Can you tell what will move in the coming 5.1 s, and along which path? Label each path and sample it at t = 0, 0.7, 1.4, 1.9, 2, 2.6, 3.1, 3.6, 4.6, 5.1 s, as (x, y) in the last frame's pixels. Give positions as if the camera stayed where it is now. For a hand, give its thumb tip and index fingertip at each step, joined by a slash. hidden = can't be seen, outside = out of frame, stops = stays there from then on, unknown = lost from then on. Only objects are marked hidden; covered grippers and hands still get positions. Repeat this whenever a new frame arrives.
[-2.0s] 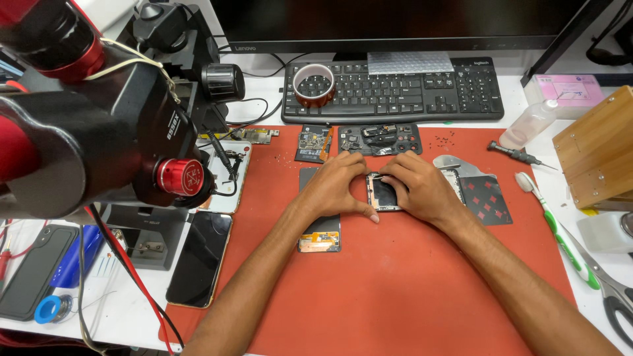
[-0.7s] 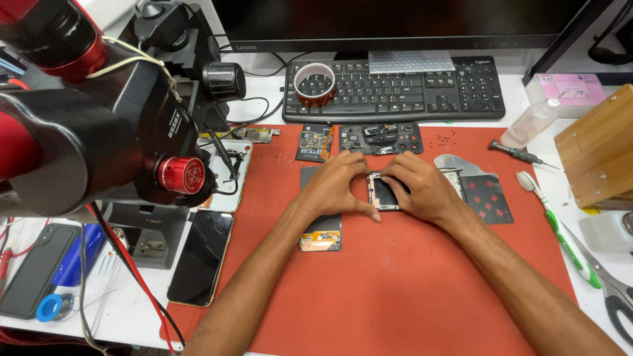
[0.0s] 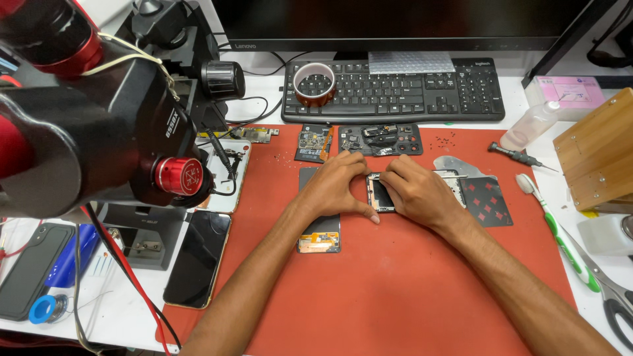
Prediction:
metal tweezers: (381, 179) (380, 191) (381, 180) (382, 184) (381, 184) (382, 184) (389, 179) (405, 160) (431, 180) (433, 169)
left hand: (375, 223)/(370, 177) (375, 223)/(371, 177) (374, 222)/(370, 177) (375, 222)/(371, 177) (375, 223)/(371, 178) (375, 222)/(370, 177) (375, 187)/(370, 183) (323, 161)/(325, 162) (329, 160)/(319, 158) (383, 217)/(379, 176)
right hand: (386, 178)/(386, 182) (381, 190)/(377, 189) (384, 181)/(383, 181) (385, 183)/(382, 185) (385, 185)/(382, 186) (385, 185)/(381, 185) (389, 179)/(386, 177) (409, 160)/(404, 158) (413, 187)/(414, 179) (417, 184)/(422, 173)

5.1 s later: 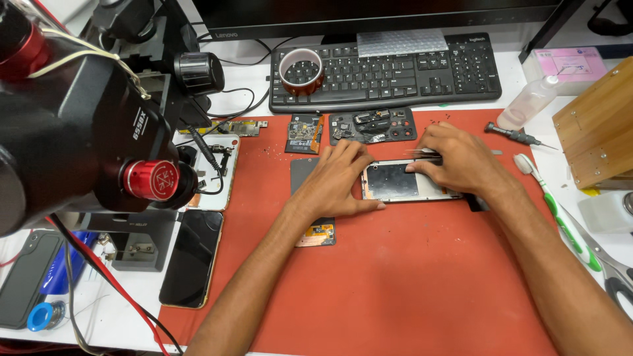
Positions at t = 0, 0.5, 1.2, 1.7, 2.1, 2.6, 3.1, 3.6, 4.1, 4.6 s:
phone midframe chassis: (411, 181) (408, 179) (469, 120) (468, 124) (465, 134) (460, 147) (411, 178) (408, 177) (401, 190) (401, 202)
metal tweezers: (427, 153) (427, 152) (510, 99) (497, 103) (499, 107) (493, 116) (443, 148) (437, 138) (431, 159) (417, 151)
left hand: (378, 206)/(371, 163) (373, 207)/(373, 156) (364, 172)/(365, 136) (364, 173)/(365, 149) (364, 172)/(365, 149) (365, 165)/(366, 149) (374, 198)/(379, 140) (370, 196)/(377, 135) (370, 171)/(370, 143) (369, 171)/(381, 151)
right hand: (412, 169)/(417, 158) (408, 162)/(411, 157) (488, 98)/(507, 125) (472, 112)/(488, 122) (465, 126)/(487, 129) (457, 140)/(481, 145) (420, 162)/(420, 162) (409, 153)/(427, 149) (413, 177)/(415, 164) (404, 158)/(399, 146)

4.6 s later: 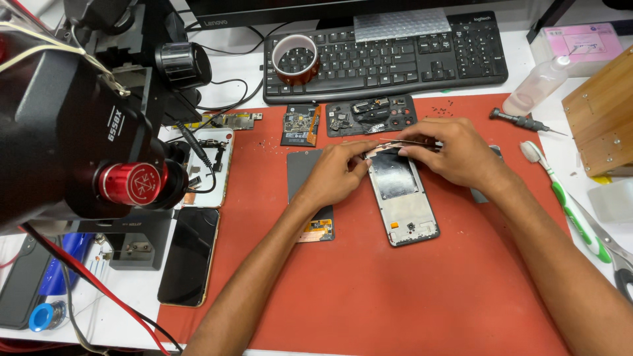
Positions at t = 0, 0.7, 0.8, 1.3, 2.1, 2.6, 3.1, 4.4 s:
metal tweezers: (417, 142) (408, 149) (404, 143) (412, 144) (401, 140) (399, 136) (395, 132) (393, 140)
left hand: (368, 163)/(381, 143) (402, 236)/(376, 128) (399, 235)/(373, 131) (402, 254)/(376, 140) (386, 240)/(371, 132) (382, 239)/(370, 132) (381, 235)/(370, 129) (380, 232)/(369, 125)
right hand: (405, 150)/(399, 137) (400, 155)/(394, 146) (397, 150)/(393, 141) (396, 144)/(395, 138) (395, 138)/(397, 141) (393, 138)/(395, 141) (395, 131)/(395, 132) (389, 137)/(388, 137)

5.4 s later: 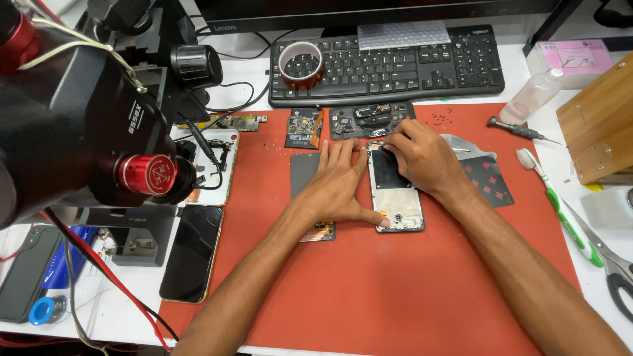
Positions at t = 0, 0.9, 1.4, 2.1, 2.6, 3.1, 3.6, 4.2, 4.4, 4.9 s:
left hand: (387, 228)/(365, 153) (386, 227)/(365, 154) (386, 228)/(365, 154) (387, 228)/(365, 155) (387, 227)/(365, 154) (388, 227)/(365, 154) (390, 226)/(366, 154) (386, 201)/(365, 158) (370, 166)/(374, 143) (348, 148)/(349, 149)

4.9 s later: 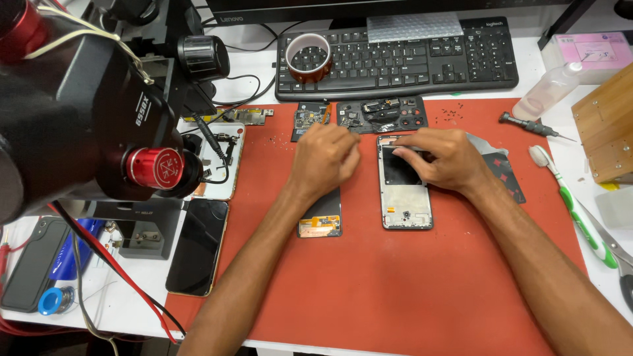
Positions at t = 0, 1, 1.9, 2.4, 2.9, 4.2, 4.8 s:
metal tweezers: (405, 146) (409, 136) (401, 137) (399, 138) stops
left hand: (356, 143)/(357, 144) (277, 137)/(280, 135) (394, 179)/(375, 141) (394, 181)/(377, 140) (394, 181)/(375, 142) (392, 180)/(379, 150) (393, 181)/(379, 148)
right hand: (399, 149)/(396, 144) (406, 138)/(405, 134) (402, 138)/(403, 137) (401, 137)/(402, 140) (399, 136)/(401, 141) (397, 135)/(399, 143) (402, 134)/(408, 143)

